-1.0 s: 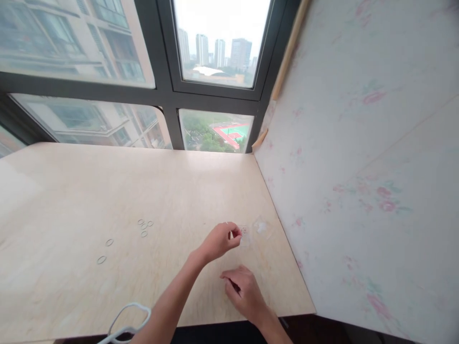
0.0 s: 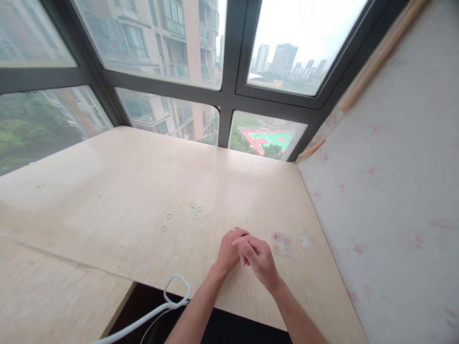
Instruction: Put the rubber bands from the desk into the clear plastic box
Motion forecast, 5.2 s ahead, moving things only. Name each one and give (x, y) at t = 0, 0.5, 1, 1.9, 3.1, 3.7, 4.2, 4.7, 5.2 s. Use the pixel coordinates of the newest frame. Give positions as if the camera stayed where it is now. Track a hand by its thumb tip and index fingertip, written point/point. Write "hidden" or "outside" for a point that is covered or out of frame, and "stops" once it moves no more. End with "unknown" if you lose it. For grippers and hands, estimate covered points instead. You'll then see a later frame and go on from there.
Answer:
green rubber band: (195, 217) (196, 219) (197, 222) (303, 253) hidden hidden hidden hidden hidden
green rubber band: (164, 228) (164, 228) (164, 228) (164, 228) (164, 228) (163, 231) (202, 223) (248, 235) (266, 242)
right hand: (241, 241)/(231, 247) (196, 220)/(193, 217) (201, 227)/(199, 229) (305, 253)/(303, 255) (304, 274)/(296, 269) (301, 272)/(294, 269) (302, 273)/(294, 271) (302, 270)/(293, 269) (303, 269)/(294, 268)

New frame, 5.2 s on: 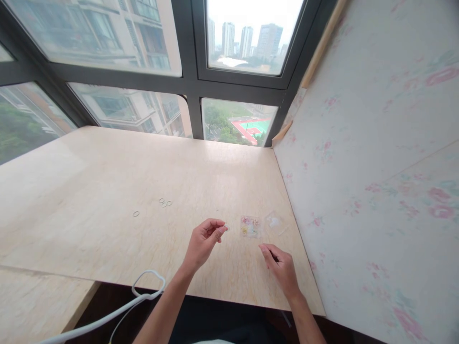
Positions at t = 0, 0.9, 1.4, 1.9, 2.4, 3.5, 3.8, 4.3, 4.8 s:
green rubber band: (226, 227) (249, 233) hidden hidden hidden hidden hidden hidden hidden
green rubber band: (169, 204) (169, 204) (169, 204) (169, 204) (169, 204) (174, 207) (199, 212) (252, 225) (256, 230)
left hand: (226, 228)/(225, 226) (247, 234)/(248, 233) (252, 226)/(254, 226) (203, 219)/(225, 217) (197, 243)/(203, 242) (188, 246)/(197, 245) (190, 246)/(198, 244) (191, 245)/(198, 243) (193, 244)/(198, 242)
right hand: (263, 248)/(258, 249) (264, 247)/(259, 250) (265, 248)/(259, 250) (263, 248)/(258, 251) (229, 249)/(223, 245) (176, 211)/(175, 211) (201, 214)/(201, 214) (254, 224)/(259, 228) (259, 229)/(259, 232)

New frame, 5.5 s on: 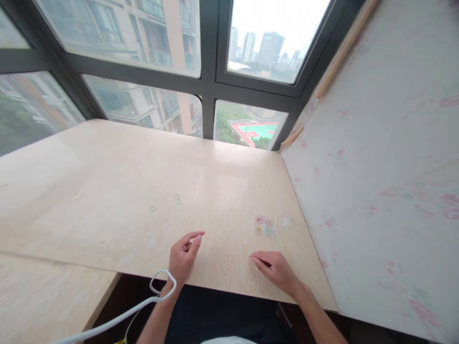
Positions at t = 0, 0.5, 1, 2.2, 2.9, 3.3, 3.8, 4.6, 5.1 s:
green rubber band: (153, 208) (153, 208) (153, 208) (212, 211) (271, 226) hidden hidden hidden hidden
green rubber band: (179, 201) (179, 201) (179, 201) (179, 201) (179, 201) (179, 201) (179, 201) (178, 202) (188, 202)
left hand: (201, 235)/(204, 234) (142, 237)/(125, 222) (149, 215)/(151, 211) (214, 207)/(210, 208) (267, 221)/(273, 225) (259, 213)/(263, 213) (210, 213)/(213, 213) (207, 217)/(211, 217) (209, 216)/(214, 217)
right hand: (254, 259)/(248, 263) (261, 260)/(260, 271) (260, 259)/(255, 258) unknown

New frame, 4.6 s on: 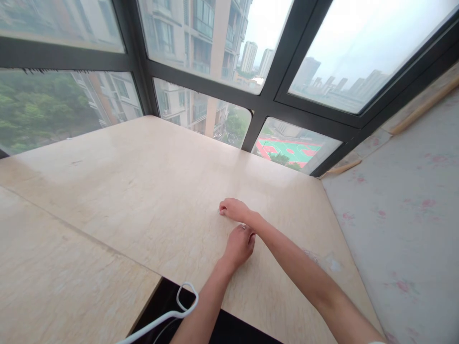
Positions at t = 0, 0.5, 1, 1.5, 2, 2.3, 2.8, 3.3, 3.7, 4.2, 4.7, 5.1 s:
green rubber band: (220, 210) (232, 214) (227, 213) (229, 213) (300, 227) (333, 266) (327, 269) hidden hidden hidden hidden hidden
left hand: (251, 235)/(255, 237) (254, 235)/(258, 237) (253, 236)/(256, 237) (252, 235)/(255, 239) (255, 234)/(258, 235) (257, 233)/(258, 234) (259, 232)/(258, 232) (258, 231)/(257, 232) (257, 230)/(257, 231) (220, 216)/(218, 210) (220, 211)/(220, 213) (219, 210)/(218, 212)
right hand: (222, 212)/(222, 214) (232, 215)/(231, 216) (228, 214)/(223, 212) (233, 212)/(228, 217) (301, 224)/(300, 232) (340, 264)/(334, 267) (334, 269)/(327, 269) (342, 273)/(335, 273) (354, 307)/(344, 310) (352, 312)/(342, 312) stops

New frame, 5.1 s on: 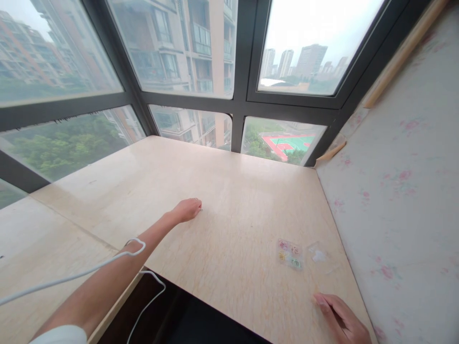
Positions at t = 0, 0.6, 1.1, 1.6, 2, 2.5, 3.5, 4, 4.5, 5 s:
green rubber band: (201, 208) (205, 203) (254, 225) (296, 254) hidden hidden hidden hidden hidden hidden
clear plastic box lid: (318, 254) (318, 254) (318, 254) (318, 254) (318, 254) (318, 254) (325, 260) (307, 279) (300, 266) (293, 253)
left hand: (199, 209)/(199, 211) (205, 203)/(203, 206) (256, 223)/(253, 227) (294, 246)/(296, 254) (287, 240)/(290, 246) (256, 236)/(255, 240) (231, 234)/(227, 222) (289, 302)/(284, 255) (290, 279)/(288, 243) (283, 258)/(286, 235)
right hand: (319, 301)/(317, 303) (319, 301)/(317, 302) (321, 295)/(316, 300) (324, 291)/(318, 300) (323, 291)/(318, 300) (336, 280)/(331, 271) (323, 272)/(341, 244) (318, 312)/(334, 264) (315, 291)/(326, 257) (304, 266)/(306, 242)

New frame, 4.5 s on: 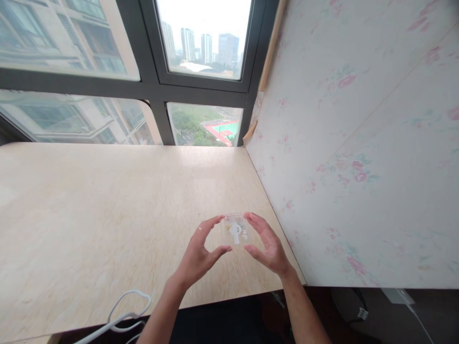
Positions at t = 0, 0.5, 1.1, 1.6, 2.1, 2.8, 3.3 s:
left hand: (230, 246)/(223, 217) (229, 231)/(227, 211) (229, 231)/(227, 211) (230, 231)/(227, 212) (230, 231)/(228, 212) (228, 230)/(232, 216) (227, 229)/(232, 220)
right hand: (247, 245)/(250, 215) (243, 229)/(242, 210) (244, 229)/(242, 210) (244, 229)/(242, 211) (242, 231)/(241, 211) (243, 228)/(236, 218) (246, 227)/(242, 222)

